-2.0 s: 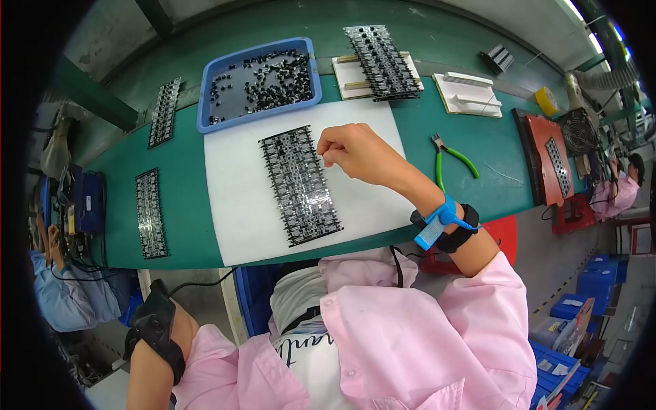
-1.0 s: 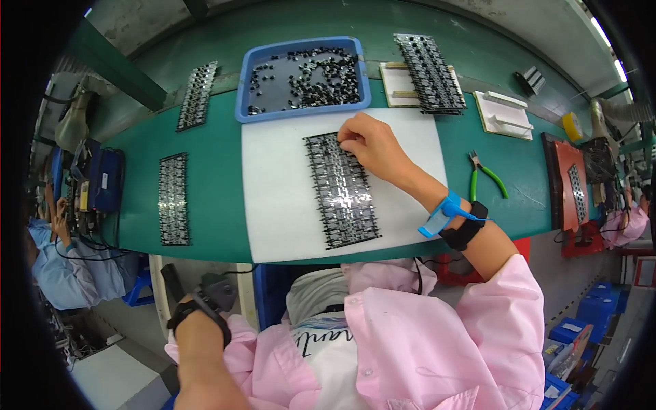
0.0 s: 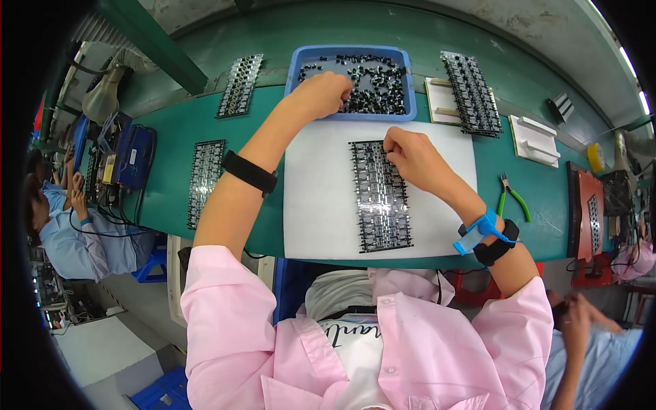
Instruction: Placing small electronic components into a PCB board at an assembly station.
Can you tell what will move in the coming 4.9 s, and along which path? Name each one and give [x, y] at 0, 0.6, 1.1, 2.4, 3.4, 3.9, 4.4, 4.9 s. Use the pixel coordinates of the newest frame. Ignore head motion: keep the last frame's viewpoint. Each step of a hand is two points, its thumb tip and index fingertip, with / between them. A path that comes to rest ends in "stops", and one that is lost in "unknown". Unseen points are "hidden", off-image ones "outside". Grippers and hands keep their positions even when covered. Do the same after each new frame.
left hand: [337, 101]/[340, 96] [338, 108]/[341, 105] [341, 97]/[341, 94] [372, 122]/[384, 120] [349, 153]/[350, 147] [354, 149]/[353, 142] [335, 146]/[333, 144] [351, 208]/[348, 202]
right hand: [392, 156]/[392, 149] [394, 161]/[393, 153] [397, 159]/[396, 154] [392, 84]/[395, 67] [383, 69]/[386, 69] [420, 39]/[415, 36] [429, 248]/[427, 247] [413, 242]/[410, 236]

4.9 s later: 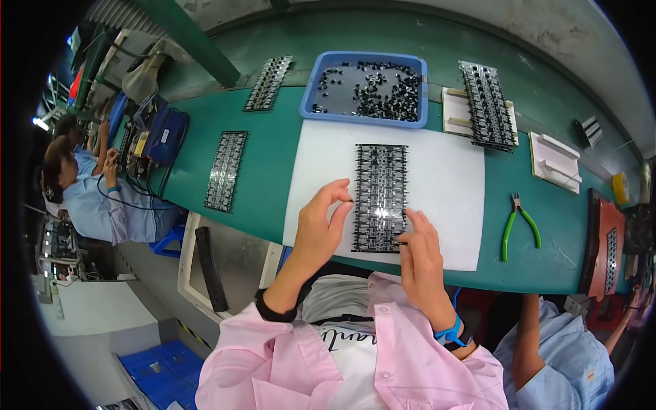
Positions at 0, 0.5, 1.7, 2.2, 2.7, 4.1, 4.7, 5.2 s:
small black electronic component: [353, 201] [349, 211] [372, 172] [374, 169] [373, 169] hidden hidden hidden
small black electronic component: [402, 243] [410, 240] [398, 227] [392, 231] hidden [408, 244] [415, 244] [420, 206]
left hand: [348, 203]/[346, 197] [348, 216]/[348, 208] [365, 172]/[366, 168] [368, 167]/[369, 165] [368, 168]/[369, 166] [370, 241]/[373, 227] [369, 241]/[373, 228] [365, 239]/[370, 227]
right hand: [406, 246]/[403, 239] [410, 245]/[405, 237] [402, 231]/[400, 225] [397, 233]/[394, 229] unknown

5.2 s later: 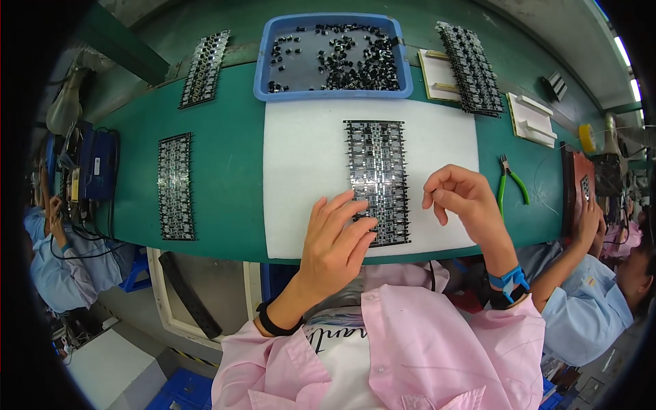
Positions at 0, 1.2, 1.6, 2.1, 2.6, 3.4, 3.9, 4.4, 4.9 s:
small black electronic component: [430, 193] [382, 242] [383, 243] [387, 235] [400, 167] [389, 156] [382, 149] hidden hidden
left hand: [368, 235]/[373, 223] [379, 251]/[378, 246] [378, 246]/[376, 241] [384, 241]/[378, 232] [379, 241]/[369, 235] [380, 237]/[372, 233] [379, 237]/[373, 233] [315, 196]/[309, 188] [336, 64]/[332, 60]
right hand: [435, 194]/[430, 191] [395, 242]/[389, 237] [395, 246]/[390, 236] [403, 240]/[400, 232] [411, 176]/[410, 169] unknown

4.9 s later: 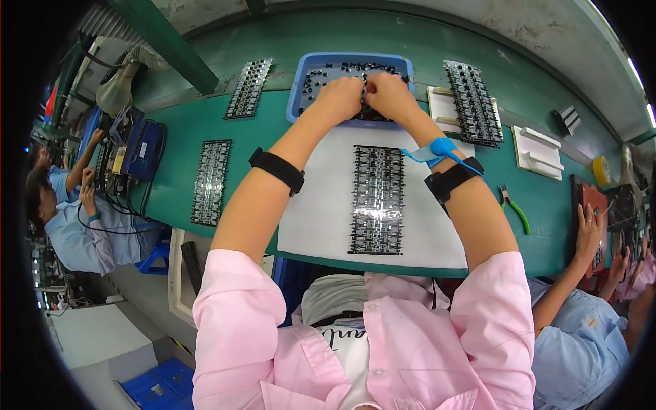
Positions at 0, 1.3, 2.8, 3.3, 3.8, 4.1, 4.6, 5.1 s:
small black electronic component: hidden [352, 167] [368, 180] [367, 182] hidden hidden hidden hidden
small black electronic component: hidden hidden [401, 233] [401, 235] [419, 228] hidden hidden hidden
left hand: [359, 98]/[356, 94] [348, 164]/[353, 169] [364, 181]/[368, 178] [363, 182]/[367, 178] [355, 205]/[364, 190] [355, 255]/[360, 241] [385, 273]/[389, 267] [369, 277]/[371, 269]
right hand: [370, 97]/[371, 92] [415, 185]/[394, 170] [405, 237]/[405, 232] [406, 238]/[405, 234] [421, 226]/[417, 220] [432, 226]/[429, 225] [409, 278]/[408, 268] [393, 290]/[389, 284]

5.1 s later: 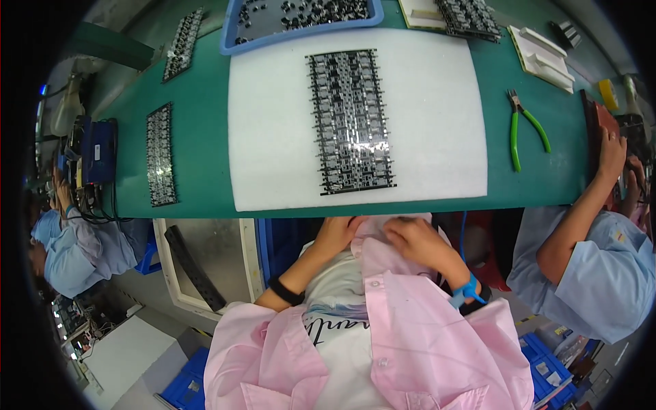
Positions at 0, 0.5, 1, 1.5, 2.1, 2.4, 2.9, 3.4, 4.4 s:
small black electronic component: hidden [373, 220] [368, 179] [385, 101] [371, 99] [371, 98] hidden hidden hidden
left hand: [365, 221]/[366, 211] [366, 220]/[366, 211] [359, 185]/[360, 175] [350, 177]/[345, 163] [359, 180]/[352, 168] [361, 181]/[352, 168] [313, 188]/[305, 179] [300, 26]/[296, 18] [294, 6]/[286, 11]
right hand: [394, 234]/[389, 226] [377, 230]/[376, 218] [377, 183]/[372, 172] [393, 107]/[388, 100] [382, 100]/[377, 93] [382, 99]/[379, 94] [387, 70]/[385, 64] [333, 16]/[335, 8] outside

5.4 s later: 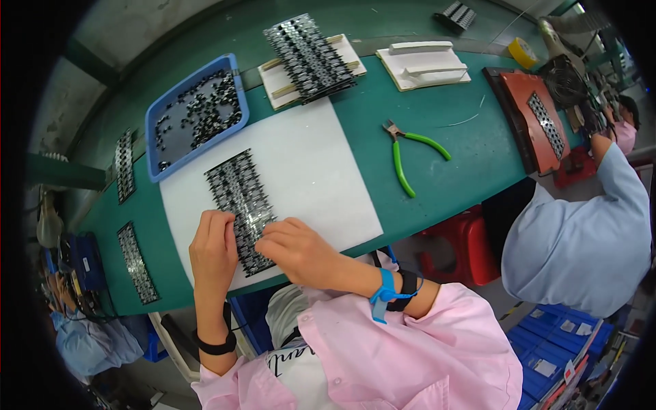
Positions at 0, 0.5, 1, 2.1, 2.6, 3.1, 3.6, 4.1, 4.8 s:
small black electronic component: [233, 220] [243, 220] [232, 224] [245, 209] [244, 210] [241, 213] [239, 216] [243, 212] [244, 211]
small black electronic component: [257, 249] [257, 244] [272, 247] hidden [270, 247] [267, 249] [262, 250] [271, 250] [271, 250]
left hand: [230, 225]/[230, 218] [240, 229]/[239, 219] [231, 228]/[228, 222] [239, 213]/[238, 207] [241, 214]/[239, 211] [238, 215]/[237, 211] [234, 217]/[233, 213] [238, 215]/[237, 209] [239, 214]/[238, 208]

